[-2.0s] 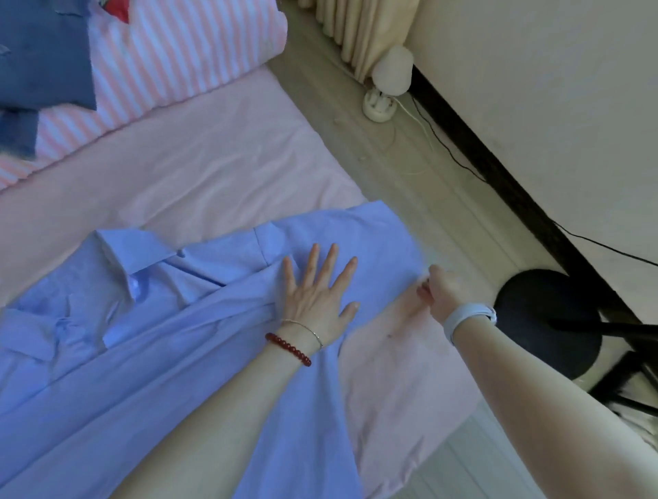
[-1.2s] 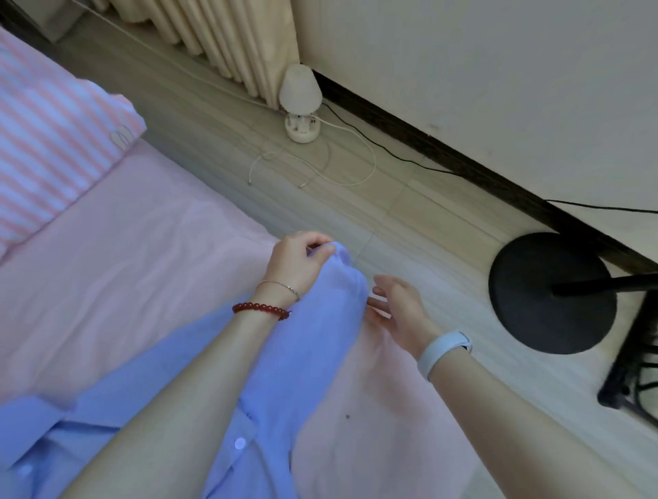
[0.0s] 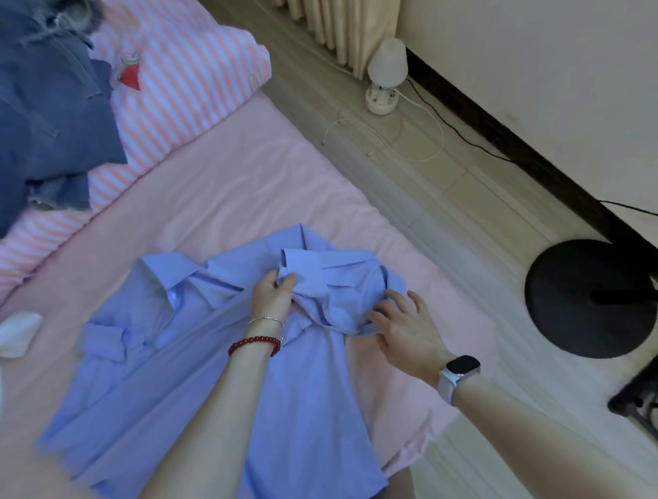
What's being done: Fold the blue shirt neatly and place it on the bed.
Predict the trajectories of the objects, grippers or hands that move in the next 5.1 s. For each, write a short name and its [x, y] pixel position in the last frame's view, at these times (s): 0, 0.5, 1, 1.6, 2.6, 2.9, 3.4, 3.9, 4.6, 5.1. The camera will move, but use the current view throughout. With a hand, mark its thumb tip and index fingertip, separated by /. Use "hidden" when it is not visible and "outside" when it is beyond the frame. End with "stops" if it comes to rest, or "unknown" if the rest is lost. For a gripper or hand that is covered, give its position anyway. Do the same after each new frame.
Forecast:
blue shirt: [216, 370] [199, 418] [191, 433] [188, 433] [207, 386] [179, 406] outside outside [238, 485] [223, 484]
left hand: [292, 278]/[294, 282] [79, 381]/[79, 361] [102, 463]/[89, 483] [70, 476]/[54, 452] [118, 331]/[105, 320] [76, 347]/[53, 327] outside outside [145, 490]/[121, 460] [131, 482]/[121, 483]
right hand: [388, 344]/[376, 322] [283, 360]/[277, 346] [213, 404]/[200, 377] [232, 441]/[212, 411] [168, 282]/[185, 276] [152, 293]/[162, 285] [252, 446]/[262, 446] outside/[278, 491] [283, 373]/[264, 344] [276, 352]/[283, 341]

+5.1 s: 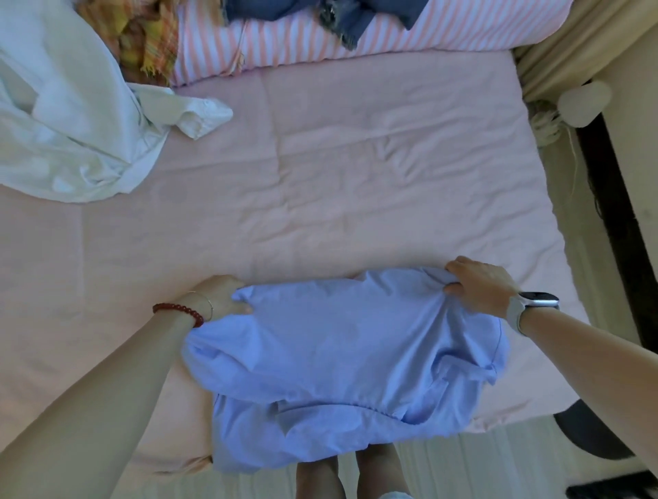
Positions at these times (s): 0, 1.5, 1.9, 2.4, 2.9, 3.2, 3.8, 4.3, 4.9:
blue shirt: [344, 355] [346, 280] [346, 282] [349, 271] [348, 276] [350, 272] [355, 272] [351, 266] [347, 268]
left hand: [253, 307]/[242, 303] [220, 233]/[203, 230] [213, 229]/[213, 245] [207, 238]/[187, 225] [304, 211]/[297, 210] [289, 209]/[286, 216] [222, 240]/[212, 232] [221, 302]/[200, 311] [207, 335]/[213, 352]
right hand: [444, 277]/[450, 272] [349, 255]/[350, 225] [346, 233]/[355, 208] [400, 208]/[398, 196] [449, 194]/[447, 193] [464, 191]/[462, 194] [370, 238]/[361, 223] [413, 262]/[413, 238] [394, 271]/[391, 245]

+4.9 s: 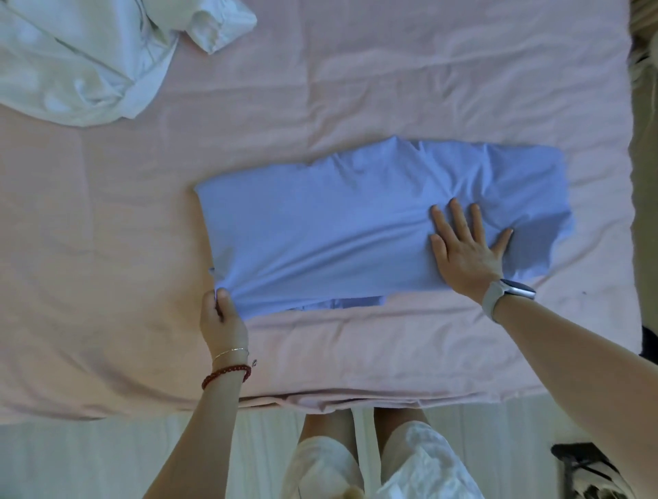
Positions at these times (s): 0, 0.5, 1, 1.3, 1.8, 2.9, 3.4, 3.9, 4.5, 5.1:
blue shirt: [380, 226] [390, 227] [390, 227] [379, 220] [390, 224] [417, 228] [312, 241] [291, 241] [282, 235] [282, 240]
left hand: [224, 288]/[231, 306] [327, 217]/[325, 186] [261, 203]/[238, 175] [387, 263]/[375, 238] [394, 263]/[374, 244] [374, 237]/[364, 212] [180, 256]/[199, 255] [238, 210]/[225, 232] [191, 235]/[202, 247] [207, 254]/[205, 279]
right hand: [434, 234]/[433, 205] [359, 204]/[350, 178] [517, 178]/[529, 150] [536, 211]/[562, 191] [523, 208]/[536, 210] [548, 200]/[553, 205] [234, 251]/[237, 233] [331, 292]/[333, 259] [262, 301]/[248, 277] [355, 277]/[364, 258]

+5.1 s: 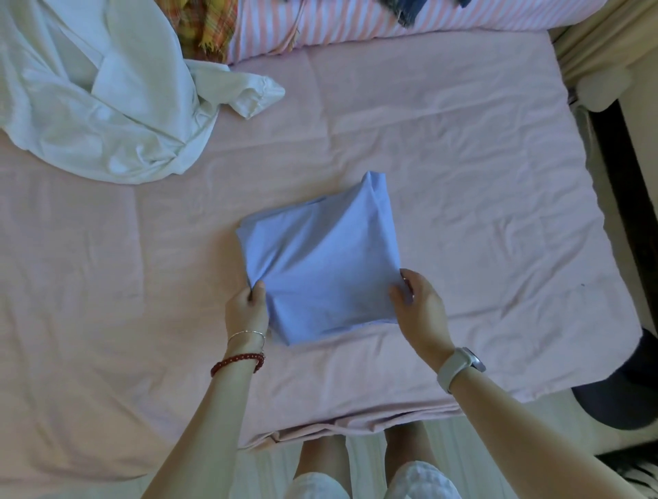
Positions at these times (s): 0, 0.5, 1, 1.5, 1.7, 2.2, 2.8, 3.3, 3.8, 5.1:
left hand: [258, 282]/[260, 304] [302, 308]/[293, 311] [243, 332]/[246, 317] [275, 237]/[268, 247] [234, 207]/[251, 223] [270, 266]/[251, 275] [260, 307]/[262, 324] [237, 307]/[240, 323] [246, 316]/[252, 324] [244, 205]/[234, 192]
right hand: [395, 286]/[398, 270] [395, 314]/[381, 283] [411, 319]/[407, 318] [366, 254]/[356, 226] [354, 263]/[346, 233] [345, 270]/[340, 241] [378, 303]/[366, 299] [408, 318]/[405, 314] [429, 314]/[429, 308] [394, 200]/[396, 204]

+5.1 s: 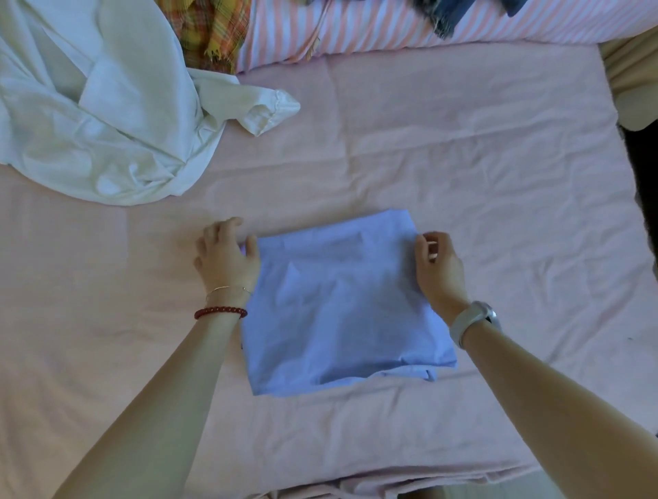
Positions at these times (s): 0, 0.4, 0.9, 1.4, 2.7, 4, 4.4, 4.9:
blue shirt: [339, 303] [330, 303] [330, 299] [333, 292] outside outside outside outside
left hand: [247, 236]/[237, 220] [393, 299]/[398, 249] [347, 398]/[364, 404] [293, 311]/[255, 287] outside outside outside outside
right hand: [419, 237]/[420, 240] [426, 358]/[423, 368] [450, 398]/[434, 381] [381, 296]/[392, 259] outside/[156, 493] outside outside outside

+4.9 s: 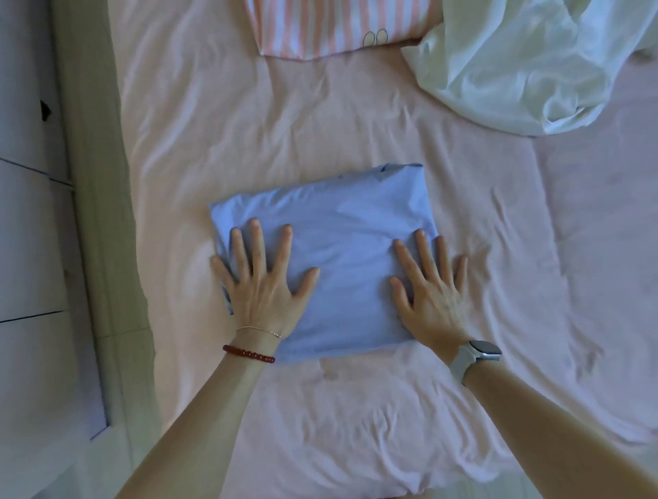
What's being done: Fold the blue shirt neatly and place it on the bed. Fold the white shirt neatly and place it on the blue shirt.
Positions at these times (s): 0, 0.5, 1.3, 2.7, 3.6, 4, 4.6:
white shirt: [524, 57] [524, 57] [524, 57] outside outside [652, 297] outside
left hand: [312, 270]/[282, 230] [299, 230]/[275, 190] [302, 295]/[274, 253] outside outside outside outside
right hand: [395, 276]/[401, 241] [380, 223]/[389, 183] [496, 333]/[487, 292] outside outside outside outside

